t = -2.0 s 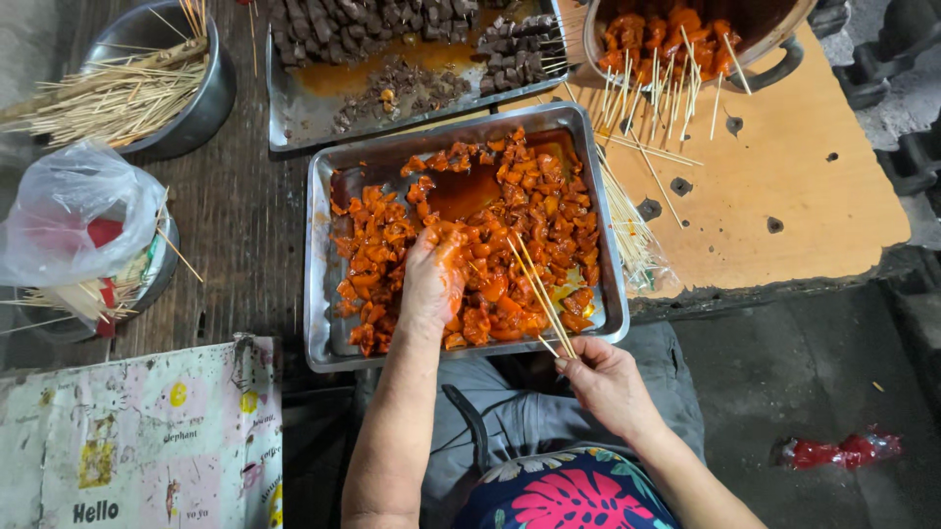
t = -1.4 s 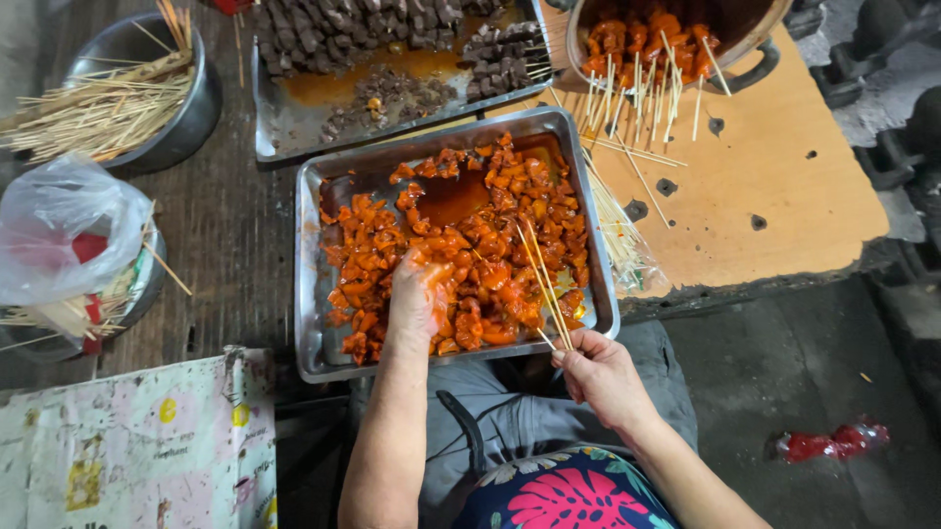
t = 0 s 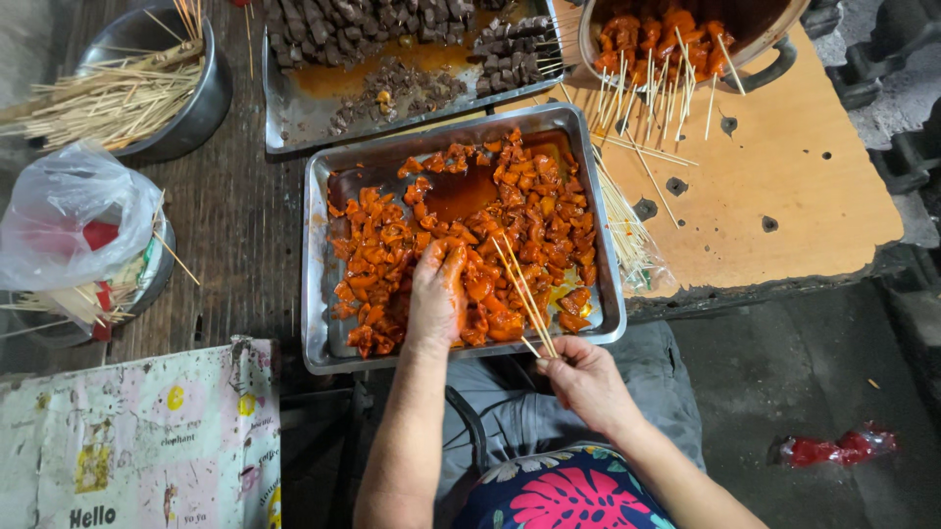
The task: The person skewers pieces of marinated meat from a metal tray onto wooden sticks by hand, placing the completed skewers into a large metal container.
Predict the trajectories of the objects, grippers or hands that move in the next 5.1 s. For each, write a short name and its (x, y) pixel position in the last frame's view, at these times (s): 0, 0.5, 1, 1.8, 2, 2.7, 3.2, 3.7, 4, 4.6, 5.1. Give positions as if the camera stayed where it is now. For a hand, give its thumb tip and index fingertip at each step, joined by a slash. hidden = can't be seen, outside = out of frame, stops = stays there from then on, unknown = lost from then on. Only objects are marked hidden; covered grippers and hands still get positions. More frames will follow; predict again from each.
wooden skewer with meat: (497, 313) (487, 309) (478, 309) (696, 47) (696, 47) hidden hidden hidden hidden hidden hidden
wooden skewer: (522, 295) (511, 295) (495, 285) (739, 17) (755, 3) (736, 183) outside outside outside outside (705, 255)
wooden skewer: (529, 295) (518, 292) (504, 283) (741, 13) outside (736, 180) outside outside outside outside (706, 252)
large metal pot: (691, 22) (691, 22) (691, 22) (691, 22) (691, 22) (691, 22) (691, 22) outside outside outside outside
left hand: (459, 247)/(462, 238) (452, 246)/(462, 247) (445, 249)/(456, 250) (448, 255)/(443, 244) (450, 258)/(446, 246) (518, 184)/(528, 150) (542, 186)/(551, 176) (506, 230)/(510, 225) (509, 226)/(514, 209) (503, 245)/(505, 228) (458, 275)/(454, 255)
right hand: (543, 362)/(540, 360) (519, 358)/(519, 356) (503, 349)/(503, 351) (744, 80)/(742, 81) (744, 73)/(739, 64) (718, 239)/(715, 230) (849, 44)/(849, 29) outside outside (912, 122)/(893, 130) (702, 310)/(687, 307)

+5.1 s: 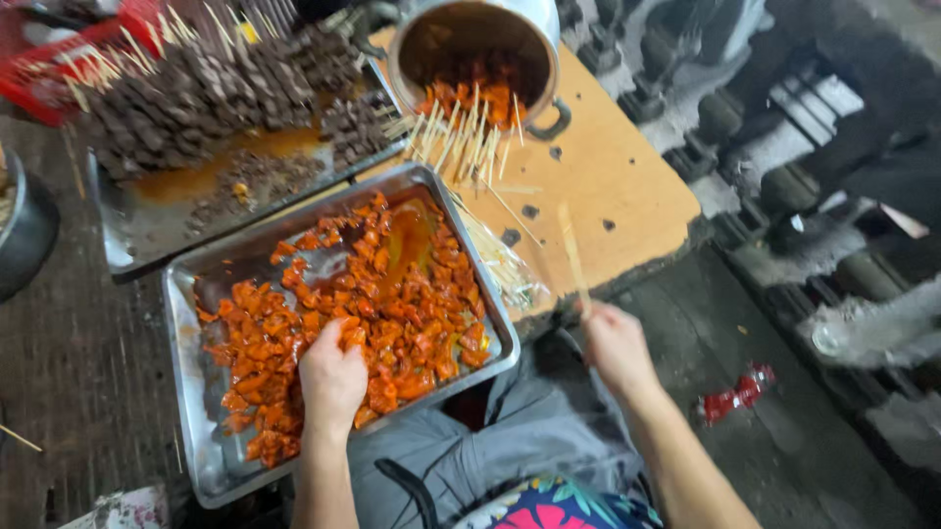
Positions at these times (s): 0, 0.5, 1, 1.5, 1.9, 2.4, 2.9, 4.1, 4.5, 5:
wooden skewer: (573, 260) (496, 299) (725, 31) (450, 296) (434, 337) (424, 347) (494, 259) (473, 290) (454, 294) (420, 330)
wooden skewer: (573, 257) (499, 293) (748, 18) (463, 282) (444, 321) (427, 328) (508, 260) (486, 279) (466, 283) (426, 316)
left hand: (356, 336)/(348, 316) (359, 294)/(356, 281) (354, 311)/(348, 302) (347, 285)/(346, 274) (349, 276)/(346, 265) (360, 299)/(355, 287) (425, 317)/(418, 292) (376, 225)/(376, 225) (361, 285)/(366, 275) (328, 288)/(324, 261)
right hand: (584, 308)/(573, 308) (527, 342)/(516, 332) (711, 84)/(716, 77) (512, 340)/(501, 334) (485, 376)/(482, 378) (466, 381)/(461, 386) (546, 311)/(533, 318) (520, 333)/(513, 336) (500, 341)/(494, 339) (472, 364)/(466, 364)

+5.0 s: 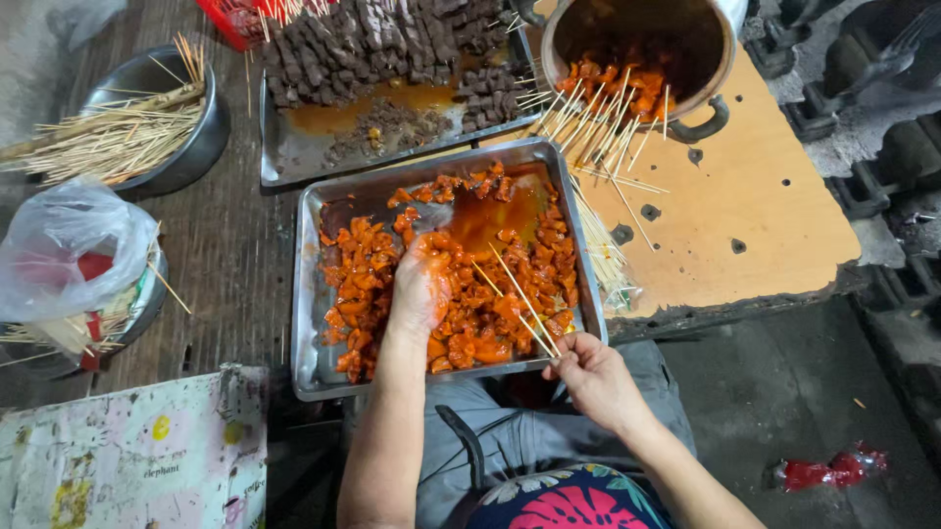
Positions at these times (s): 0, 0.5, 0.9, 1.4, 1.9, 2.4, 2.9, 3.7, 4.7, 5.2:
wooden skewer: (516, 312) (500, 328) (482, 327) (475, 328) (595, 304) (597, 302) (558, 317) (515, 328) (486, 323) (568, 292)
wooden skewer: (525, 300) (513, 316) (494, 313) (480, 320) (608, 297) (613, 293) (570, 308) (525, 319) (502, 313) (584, 280)
marinated meat piece: (437, 253) (442, 264) (425, 265) (438, 283) (588, 295) (594, 296) (554, 314) (509, 324) hidden hidden
left hand: (442, 252)/(444, 227) (448, 270)/(452, 256) (435, 270)/(432, 246) (438, 273)/(441, 265) (499, 263)/(503, 245) (530, 268)/(532, 265) (512, 240)/(516, 235) (466, 256)/(471, 251) (476, 296)/(485, 293) (507, 256)/(514, 247)
right hand: (560, 357)/(553, 355) (551, 371)/(544, 373) (522, 375)/(518, 374) (513, 376)/(507, 375) (630, 353)/(620, 356) (627, 353)/(623, 358) (600, 374)/(593, 369) (553, 379)/(548, 377) (522, 376)/(521, 373) (595, 344)/(594, 343)

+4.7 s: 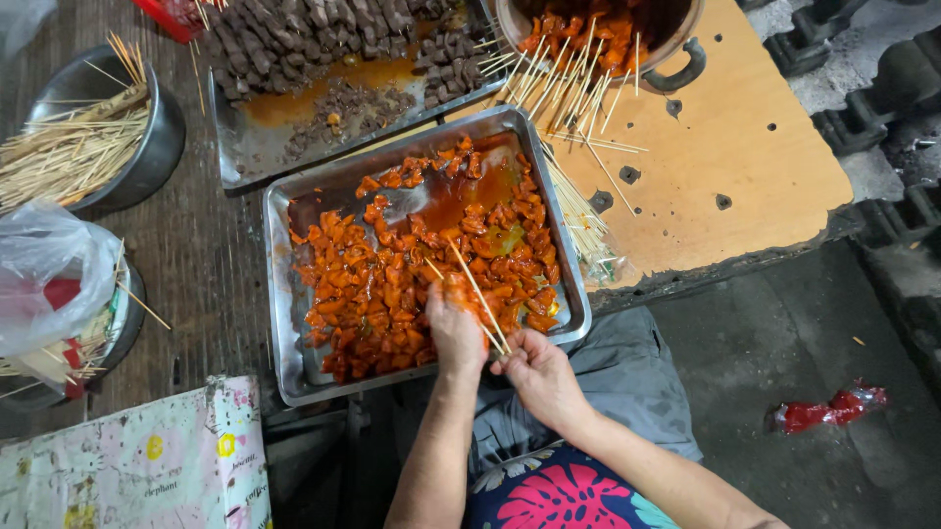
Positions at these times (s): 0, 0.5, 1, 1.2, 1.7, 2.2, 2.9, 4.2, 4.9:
wooden skewer: (463, 307) (544, 267) (507, 294) (500, 300) (497, 318) (468, 319) (558, 262) (563, 266) (555, 265)
wooden skewer: (479, 295) (560, 253) (520, 284) (515, 289) (502, 303) (480, 310) (574, 255) (582, 259) (573, 257)
left hand: (450, 280)/(461, 275) (482, 233)/(488, 223) (439, 227)/(444, 219) (430, 229)/(435, 223) (443, 259)/(454, 245) (448, 285)/(456, 270) (478, 212)/(488, 201) (461, 219)/(463, 203) (488, 176)/(490, 168)
right hand: (505, 358)/(503, 355) (576, 320)/(575, 318) (550, 344)/(547, 344) (548, 349)/(543, 347) (541, 359)/(535, 361) (513, 366)/(508, 365) (594, 311)/(590, 314) stops

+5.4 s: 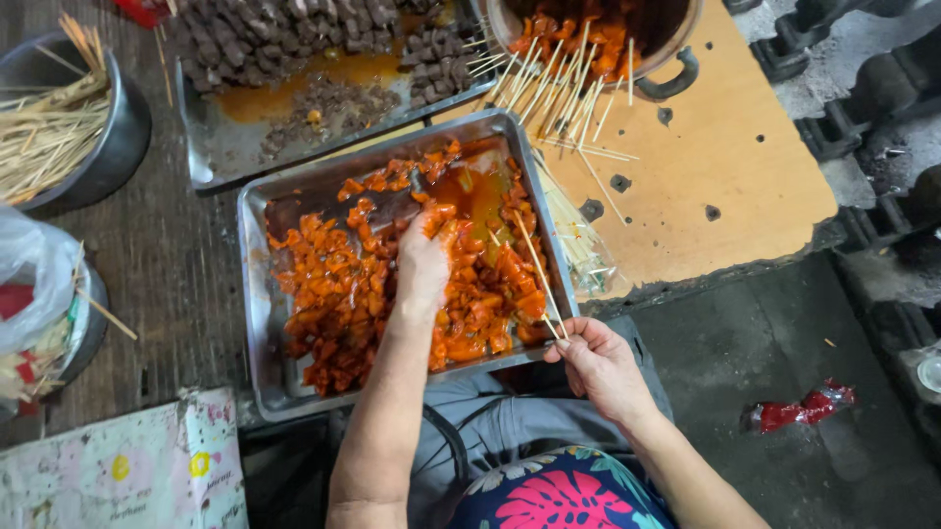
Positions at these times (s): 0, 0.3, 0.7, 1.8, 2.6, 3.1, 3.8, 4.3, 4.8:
wooden skewer: (528, 294) (505, 309) (490, 321) (607, 74) hidden hidden hidden hidden hidden
wooden skewer: (541, 276) (520, 295) (502, 303) (642, 59) hidden hidden (760, 384) (610, 332) (533, 305)
left hand: (456, 222)/(453, 199) (444, 235)/(441, 215) (438, 253)/(433, 238) (397, 297)/(391, 277) (319, 319)/(305, 301) (362, 367)/(337, 331) (453, 350)/(442, 307) (364, 275)/(365, 249) (365, 290)/(363, 268)
right hand: (564, 341)/(559, 338) (551, 358)/(542, 356) (534, 367)/(528, 367) (627, 135)/(623, 135) (650, 261)/(643, 263) (679, 346)/(661, 347) (626, 410)/(593, 406) (658, 440)/(607, 432) (561, 365)/(551, 382)

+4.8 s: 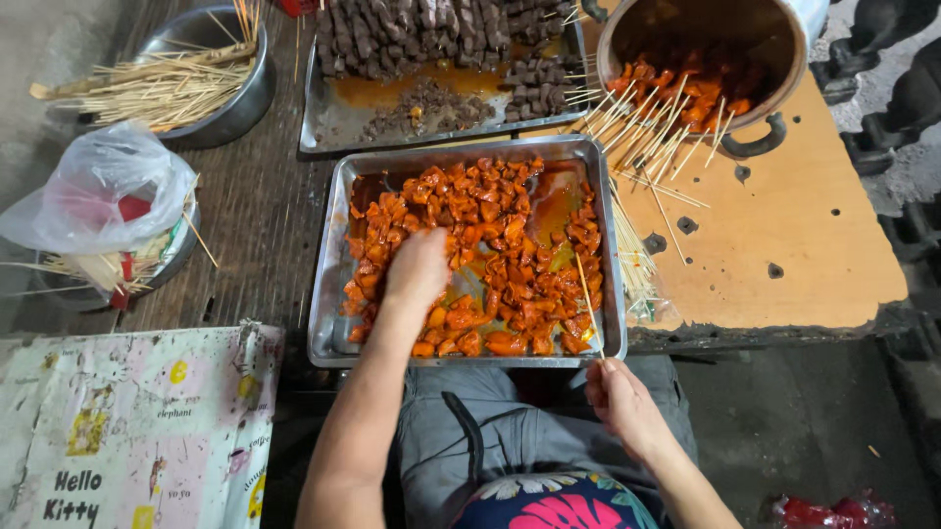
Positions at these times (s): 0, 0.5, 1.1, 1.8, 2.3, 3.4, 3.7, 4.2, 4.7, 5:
wooden skewer: (590, 304) (549, 320) (508, 327) (499, 329) (574, 282) (511, 323) (508, 318) (550, 296) (532, 306) (509, 312)
marinated meat piece: hidden hidden (454, 272) (467, 286) (581, 303) (524, 340) (518, 332) (560, 318) (544, 328) (523, 335)
marinated meat piece: hidden hidden hidden hidden hidden (469, 257) (479, 271) (550, 297) (532, 308) (508, 316)
left hand: (437, 257)/(440, 238) (457, 277)/(458, 267) (455, 266)/(460, 254) (467, 278)/(475, 269) (520, 236)/(520, 222) (467, 249)/(474, 240) (479, 263)/(487, 256) (469, 251)/(466, 239) (471, 241)/(472, 227) (462, 238)/(465, 229)
right hand: (605, 365)/(591, 380) (575, 377)/(566, 387) (547, 379)/(538, 389) (524, 367)/(515, 377) (590, 336)/(579, 347) (543, 371)/(534, 384) (532, 361)/(522, 374) (572, 354)/(563, 365) (562, 360)/(552, 370) (542, 367)/(534, 379)

